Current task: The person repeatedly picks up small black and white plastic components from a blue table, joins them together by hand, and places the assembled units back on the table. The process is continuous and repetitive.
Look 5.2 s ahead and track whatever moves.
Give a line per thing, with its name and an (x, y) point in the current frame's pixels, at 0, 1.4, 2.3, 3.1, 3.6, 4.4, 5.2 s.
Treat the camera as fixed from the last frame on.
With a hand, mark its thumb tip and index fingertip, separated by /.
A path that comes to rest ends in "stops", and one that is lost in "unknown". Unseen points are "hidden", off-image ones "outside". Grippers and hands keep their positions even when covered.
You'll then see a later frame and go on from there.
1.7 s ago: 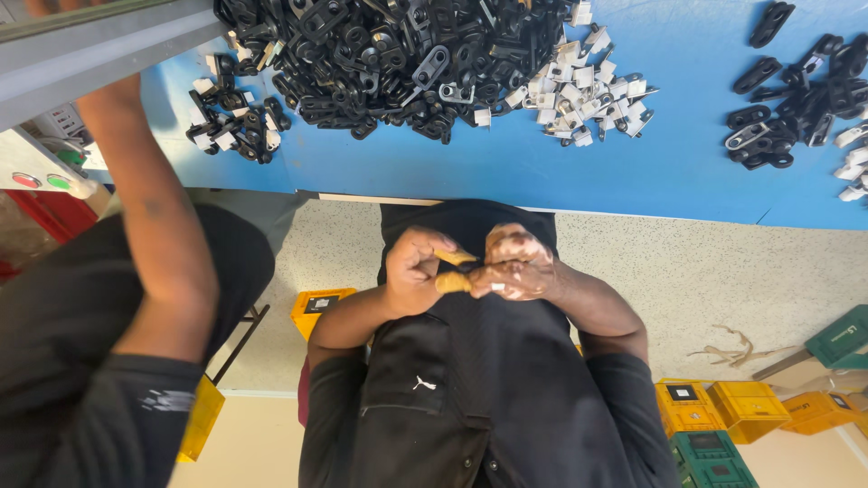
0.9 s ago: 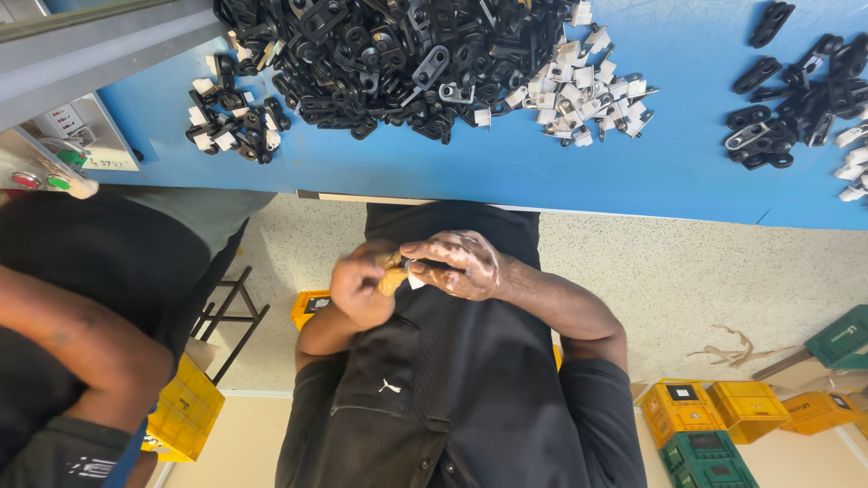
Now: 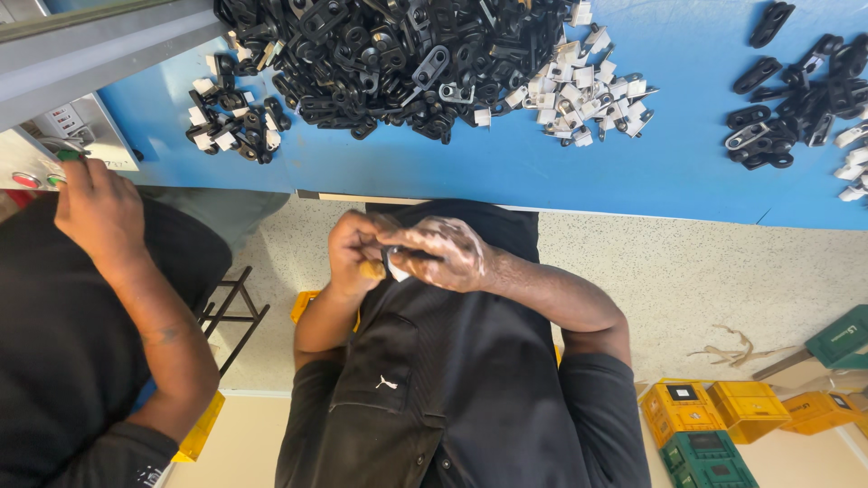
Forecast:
black plastic link: hidden (470, 224) (456, 272) (471, 260) (466, 275) (474, 286) (469, 278)
white plastic insert: hidden (486, 236) (468, 261) (473, 277) (483, 283) (481, 306) (486, 284)
left hand: (376, 275)/(379, 237) (457, 219)/(461, 205) (443, 270)/(466, 255) (455, 290)/(452, 250) (461, 293)/(453, 261) (464, 322)/(468, 310) (447, 292)/(451, 273)
right hand: (398, 254)/(399, 260) (488, 230)/(493, 227) (470, 273)/(469, 273) (473, 273)/(485, 272) (470, 295)/(491, 278) (488, 300)/(499, 294) (473, 288)/(496, 280)

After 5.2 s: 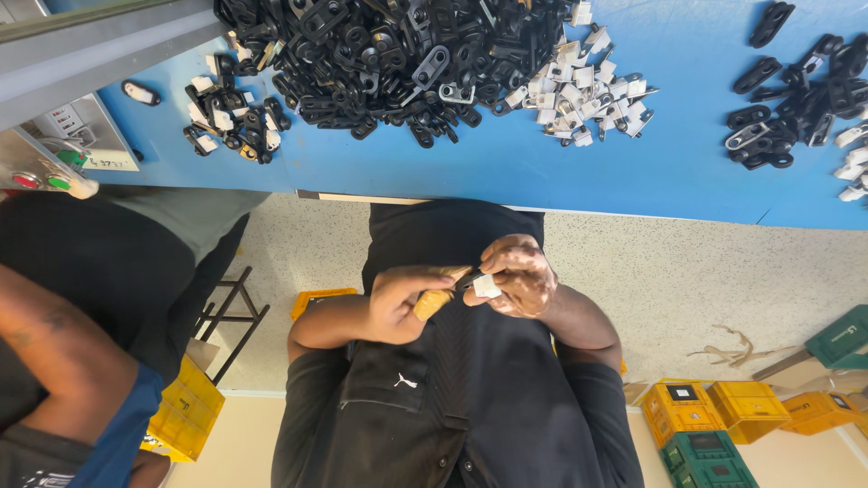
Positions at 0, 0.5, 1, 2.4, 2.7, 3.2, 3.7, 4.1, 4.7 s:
black plastic link: (468, 279) (437, 268) (434, 271) hidden hidden hidden hidden hidden hidden
white plastic insert: (486, 286) (451, 288) (437, 289) hidden hidden hidden hidden hidden hidden
black plastic link: hidden hidden hidden (428, 141) (453, 144) (478, 211) (466, 235) (452, 247) (445, 252)
white plastic insert: hidden hidden hidden (497, 218) (491, 206) (495, 221) (492, 242) (466, 262) (464, 262)
left hand: (446, 294)/(450, 274) (440, 294)/(421, 253) (428, 287)/(409, 278) (426, 168)/(419, 158) (438, 169)/(448, 144) (462, 208)/(472, 193) (453, 230)/(469, 213) (445, 230)/(455, 213) (435, 256)/(447, 233)
right hand: (472, 290)/(495, 282) (446, 277)/(466, 273) (432, 281)/(449, 277) (493, 230)/(496, 215) (489, 214)/(491, 198) (491, 226)/(497, 215) (485, 240)/(494, 233) (466, 260)/(487, 262) (462, 262)/(469, 253)

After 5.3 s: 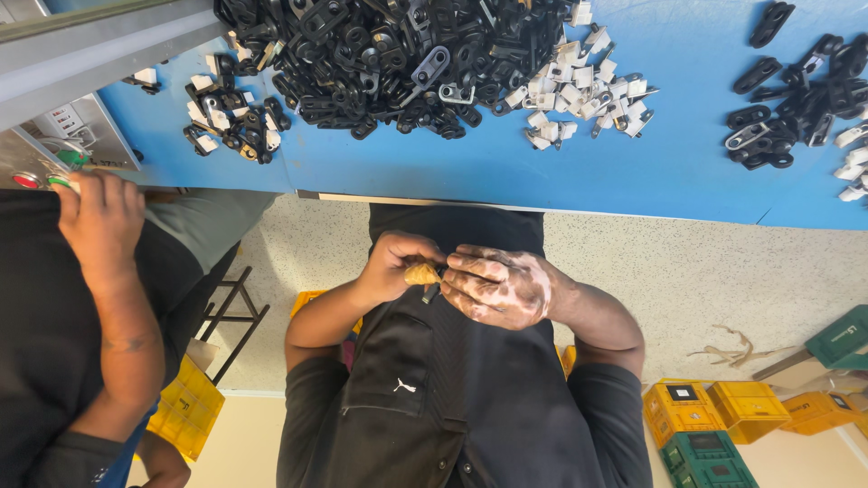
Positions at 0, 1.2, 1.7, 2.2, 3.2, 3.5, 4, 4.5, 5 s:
black plastic link: (431, 286) (455, 274) (453, 270) (411, 277) (414, 261) (412, 247) (404, 212) hidden hidden
white plastic insert: hidden (470, 282) (480, 290) (421, 292) (411, 277) (413, 264) (408, 232) hidden hidden
left hand: (431, 278)/(443, 264) (449, 294)/(438, 265) (435, 295)/(424, 278) (391, 296)/(380, 278) (396, 261)/(404, 236) (390, 260)/(392, 233) (391, 213)/(383, 196) (369, 171)/(376, 153) (435, 197)/(447, 184)
right hand: (454, 294)/(446, 289) (456, 301)/(474, 277) (449, 275)/(464, 272) (420, 281)/(442, 290) (415, 269)/(411, 248) (417, 261)/(415, 243) (417, 233)/(412, 219) (539, 146)/(548, 140) (522, 197)/(528, 194)

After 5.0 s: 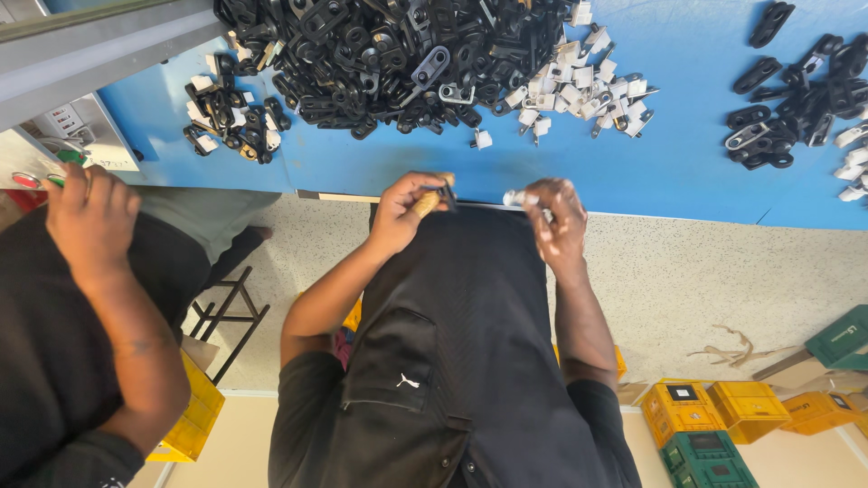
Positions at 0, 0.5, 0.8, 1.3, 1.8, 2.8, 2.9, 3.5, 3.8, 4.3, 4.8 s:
black plastic link: (448, 197) (436, 209) (439, 220) (436, 244) (435, 269) (448, 258) (446, 264) (439, 287) (436, 292) (431, 282) (434, 259)
white plastic insert: (514, 198) (450, 266) (470, 237) (452, 244) (450, 253) (445, 276) (446, 275) hidden hidden hidden (441, 284)
left hand: (433, 199)/(445, 185) (416, 202)/(425, 193) (425, 225)/(428, 205) (427, 247)/(445, 222) (433, 256)/(447, 253) (428, 277)/(425, 246) (433, 280)/(430, 245) (422, 299)/(415, 281) (425, 303)/(408, 296) (406, 297)/(399, 265) (426, 279)/(409, 243)
right hand: (520, 198)/(525, 195) (457, 273)/(447, 258) (475, 243)/(472, 231) (454, 244)/(464, 246) (463, 286)/(453, 276) (445, 274)/(470, 282) (451, 271)/(462, 265) (443, 298)/(457, 289) (443, 297)/(462, 295) (434, 294)/(447, 290) (433, 277)/(451, 263)

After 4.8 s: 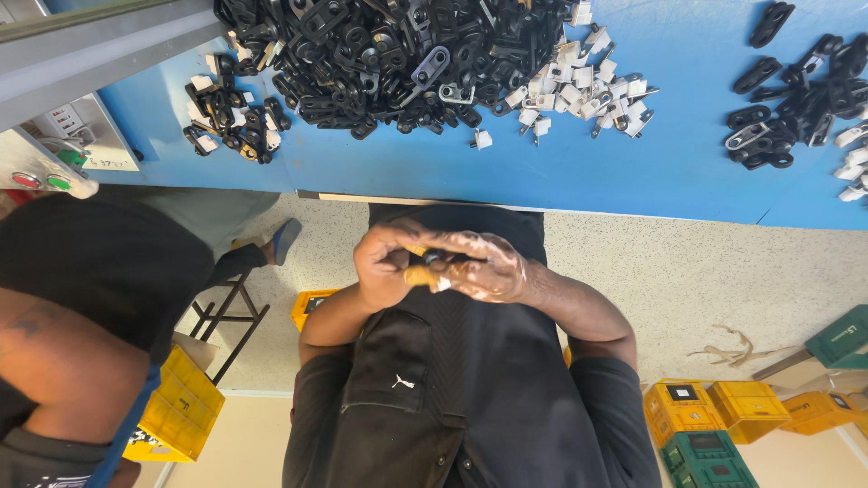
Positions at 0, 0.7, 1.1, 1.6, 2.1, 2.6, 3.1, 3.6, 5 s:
black plastic link: (435, 258) (426, 277) (280, 154) hidden hidden hidden hidden hidden hidden
white plastic insert: (442, 282) (434, 292) (299, 155) hidden hidden hidden hidden hidden hidden
black plastic link: hidden hidden hidden hidden (470, 206) (442, 244) (439, 280) (452, 255) (447, 260)
white plastic insert: (541, 127) (541, 127) (541, 127) (530, 143) (481, 224) (462, 248) (459, 258) (456, 269) (456, 270)
left hand: (428, 277)/(410, 241) (411, 290)/(410, 258) (289, 161)/(277, 161) (431, 144)/(439, 127) (457, 221)/(462, 199) (436, 250)/(442, 225) (436, 280)/(441, 258) (440, 279)/(434, 249) (440, 285)/(426, 259)
right hand: (435, 276)/(453, 261) (433, 283)/(447, 281) (493, 166)/(510, 157) (530, 153)/(539, 133) (478, 227)/(485, 216) (463, 251)/(467, 242) (457, 279)/(456, 273) (453, 264)/(464, 265) (451, 270)/(466, 263)

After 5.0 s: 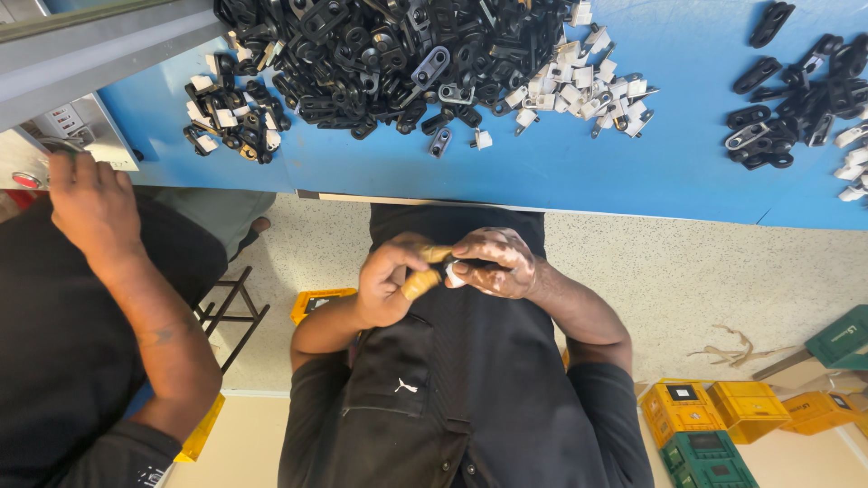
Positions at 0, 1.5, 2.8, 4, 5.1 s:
black plastic link: (439, 142) (444, 197) (456, 289) (456, 287) (445, 291)
white plastic insert: (481, 140) (492, 275) (464, 302) hidden (449, 306)
left hand: (440, 288)/(425, 261) (421, 208)/(435, 183) (454, 301)/(451, 297) (436, 314)/(431, 278) (429, 315)/(431, 270)
right hand: (450, 273)/(466, 266) (494, 280)/(485, 255) (457, 296)/(457, 283) (449, 303)/(470, 302) (445, 290)/(461, 299)

